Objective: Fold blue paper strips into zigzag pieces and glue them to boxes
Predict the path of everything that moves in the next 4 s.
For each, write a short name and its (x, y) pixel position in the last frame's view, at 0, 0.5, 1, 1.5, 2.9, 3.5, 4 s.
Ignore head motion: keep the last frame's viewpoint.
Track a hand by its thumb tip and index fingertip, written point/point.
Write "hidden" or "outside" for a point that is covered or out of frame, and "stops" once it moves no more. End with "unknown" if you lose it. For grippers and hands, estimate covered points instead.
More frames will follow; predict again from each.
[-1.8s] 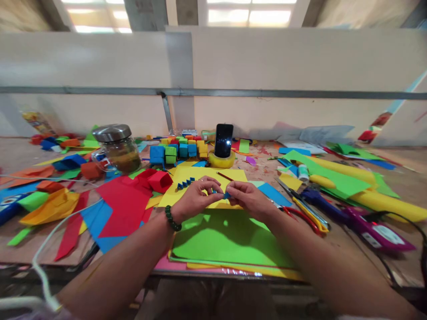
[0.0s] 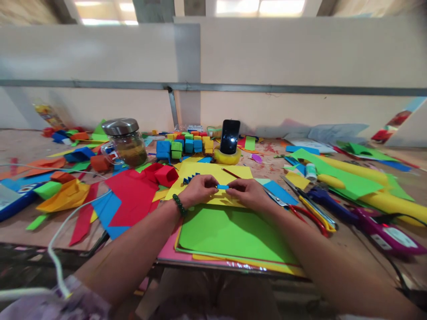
small light-blue folded paper strip: (223, 188) (227, 188) (221, 187) (220, 187) (214, 185) (220, 185) (220, 185)
left hand: (218, 190)/(219, 188) (222, 191)/(225, 188) (215, 190)/(216, 187) (209, 181)/(210, 176) (210, 193)/(212, 182) (206, 185)/(208, 178) (206, 186)/(208, 180)
right hand: (227, 190)/(226, 190) (232, 185)/(234, 181) (229, 187)/(224, 187) (236, 183)/(229, 178) (219, 185)/(213, 183) (233, 171)/(229, 175) (226, 176)/(222, 176)

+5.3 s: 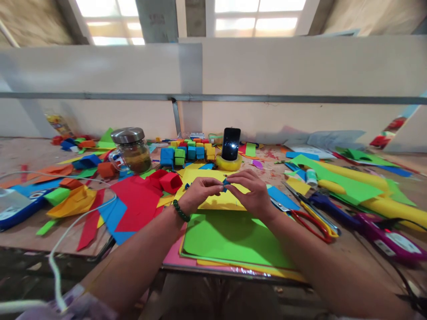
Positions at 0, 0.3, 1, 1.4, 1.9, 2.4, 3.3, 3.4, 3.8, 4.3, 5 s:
small light-blue folded paper strip: (225, 185) (226, 188) stops
left hand: (226, 189)/(225, 189) (226, 190)/(226, 189) (224, 191)/(223, 187) (223, 194)/(223, 191) (220, 197)/(222, 188) (220, 197)/(220, 189) (214, 182)/(213, 182) (211, 179)/(211, 179) (215, 188)/(217, 188) (215, 191)/(216, 180) (214, 187)/(215, 181)
right hand: (228, 185)/(225, 182) (228, 184)/(226, 185) (230, 186)/(220, 181) (228, 192)/(223, 187) (225, 193)/(221, 188) (230, 196)/(228, 190) (240, 185)/(234, 185) (240, 184)/(234, 183) (226, 194)/(220, 188) (239, 188)/(229, 178) (237, 182)/(230, 180)

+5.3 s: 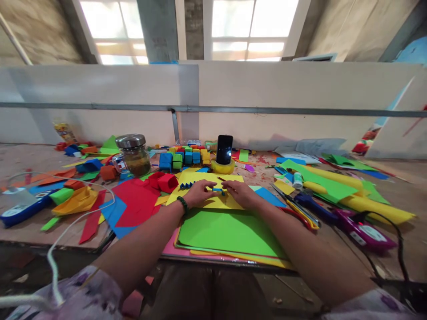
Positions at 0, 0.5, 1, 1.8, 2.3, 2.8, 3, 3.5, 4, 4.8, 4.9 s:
small light-blue folded paper strip: (218, 189) (217, 184) (220, 187) (212, 184) (213, 183) (215, 184) (215, 185) (216, 180) stops
left hand: (218, 194)/(217, 185) (216, 189)/(217, 184) (217, 193)/(219, 186) (213, 178)/(213, 180) (213, 176)/(211, 181) (215, 176)/(214, 182) (216, 177)/(215, 184) (222, 185)/(218, 186) stops
right hand: (226, 188)/(220, 185) (226, 182)/(223, 185) (228, 187)/(225, 183) (221, 184)/(222, 183) (217, 193)/(218, 187) (220, 190)/(218, 186) (219, 193)/(217, 191) (222, 189)/(220, 190) (221, 187)/(222, 189) stops

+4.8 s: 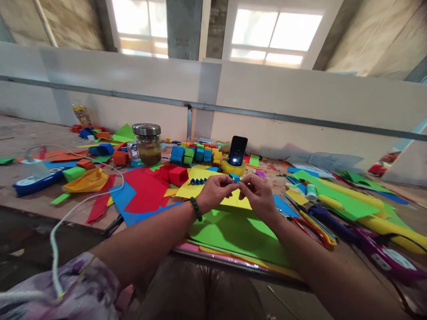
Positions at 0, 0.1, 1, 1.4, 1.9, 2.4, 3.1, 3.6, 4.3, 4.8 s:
small light-blue folded paper strip: (235, 178) (235, 177) (235, 182) (236, 184) (231, 189) (227, 194) stops
left hand: (245, 184)/(234, 189) (243, 183)/(234, 189) (238, 186)/(234, 191) (235, 181)/(232, 183) (227, 191)/(229, 187) (223, 197)/(227, 192) (215, 189)/(220, 182) (212, 160)/(212, 154) (185, 161)/(184, 148) (178, 184)/(184, 169)
right hand: (238, 182)/(241, 188) (239, 182)/(240, 187) (245, 187)/(241, 177) (238, 188)/(235, 184) (234, 193)/(232, 191) (232, 197)/(229, 195) (250, 187)/(240, 184) (254, 177)/(251, 168) (252, 176)/(251, 170) (251, 177)/(248, 171)

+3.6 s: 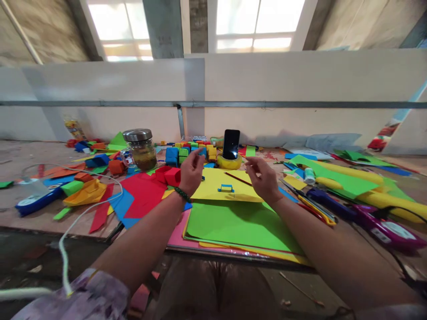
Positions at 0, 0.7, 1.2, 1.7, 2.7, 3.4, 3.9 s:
dark-blue zigzag paper piece: (191, 180) (191, 180) (191, 180) (191, 180) (197, 179) (244, 218) (236, 314)
red paper box: (173, 177) (173, 177) (175, 176) (190, 159) (223, 209) (224, 215) (224, 215)
left hand: (204, 157)/(204, 151) (178, 161)/(176, 148) (175, 185)/(180, 170) (193, 169)/(190, 150) (196, 177)/(196, 173) (227, 219)/(238, 196) outside/(233, 242)
right hand: (249, 168)/(245, 160) (246, 168)/(245, 161) (244, 169)/(242, 164) (232, 179)/(235, 163) (229, 220)/(225, 190) (255, 229)/(263, 221) outside

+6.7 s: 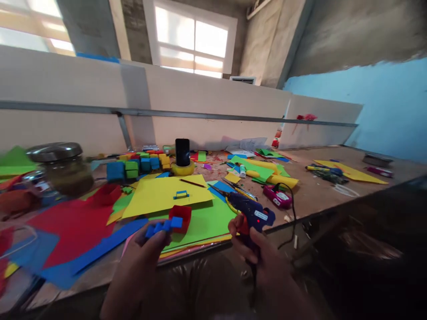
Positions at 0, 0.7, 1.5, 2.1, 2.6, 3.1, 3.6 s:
dark-blue zigzag paper piece: (164, 227) (164, 227) (163, 227) (161, 230) (161, 231) (158, 237) (158, 238)
dark-blue hot glue gun: (251, 212) (233, 232) (224, 218) (228, 214) (228, 228) (229, 245) (226, 241)
right hand: (248, 227)/(236, 228) (222, 250)/(215, 251) (215, 234)/(212, 237) (215, 229)/(216, 226) unknown

